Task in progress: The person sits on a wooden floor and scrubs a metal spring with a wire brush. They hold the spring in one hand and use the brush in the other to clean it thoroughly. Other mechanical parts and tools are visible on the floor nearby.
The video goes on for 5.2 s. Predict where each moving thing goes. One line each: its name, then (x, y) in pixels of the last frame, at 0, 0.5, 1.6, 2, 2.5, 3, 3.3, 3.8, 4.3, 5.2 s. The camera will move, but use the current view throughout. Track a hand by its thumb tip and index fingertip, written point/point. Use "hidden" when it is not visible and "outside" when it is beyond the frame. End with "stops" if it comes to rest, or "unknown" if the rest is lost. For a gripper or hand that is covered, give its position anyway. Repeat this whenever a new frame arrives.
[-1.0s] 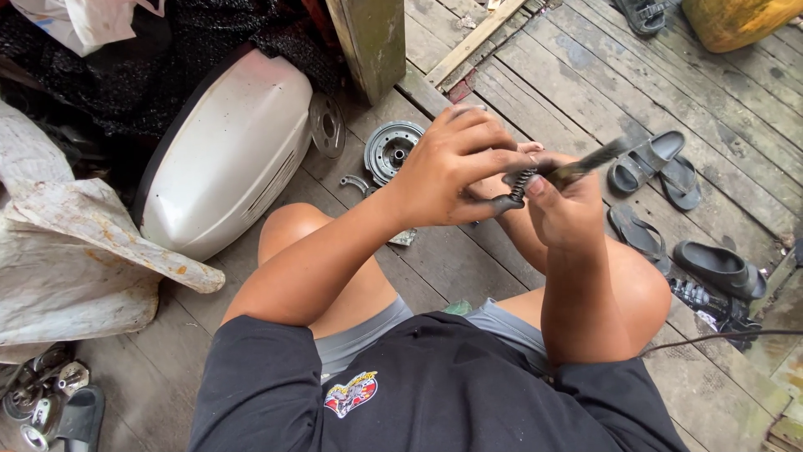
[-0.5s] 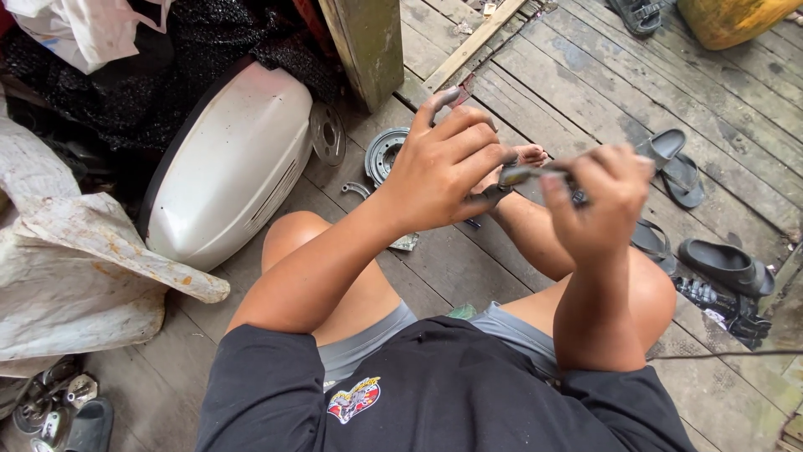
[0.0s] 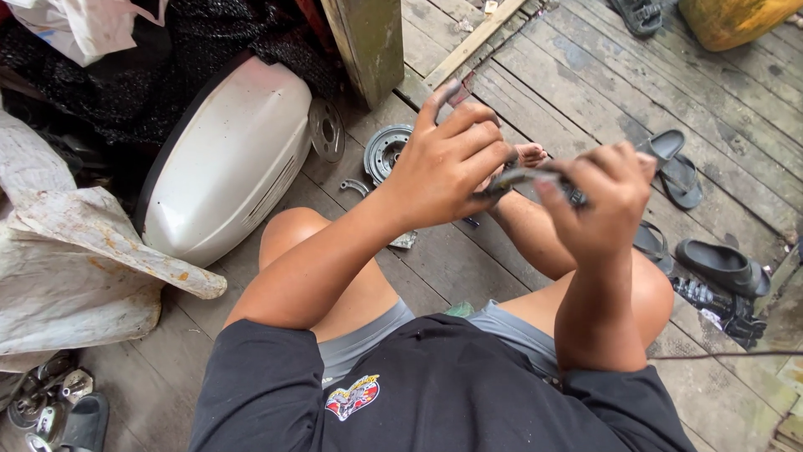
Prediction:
metal coil spring: (507, 171) (508, 171) (504, 165) (502, 163) (513, 175) (523, 186) (520, 189) (518, 193) (485, 180) hidden
dark-handled wire brush: (537, 177) (537, 187) (569, 177) (586, 153) (566, 165) (545, 206) (544, 197) (543, 207) (524, 194) (451, 202)
left hand: (505, 171)/(512, 152) (512, 168)/(522, 147) (505, 143)/(498, 144) (512, 152)/(492, 148) (508, 187)/(526, 155) (516, 184)/(535, 163) (516, 204)/(532, 172) (522, 211)/(533, 171) (489, 210)/(490, 170) (415, 215)/(412, 201)
right hand: (534, 174)/(545, 167) (531, 184)/(535, 176) (548, 158)/(566, 159) (590, 148)/(571, 154) (513, 185)/(528, 189) (560, 204)/(537, 199) (550, 195)/(541, 189) (545, 206)/(525, 197) (530, 197)/(500, 187) (448, 204)/(450, 203)

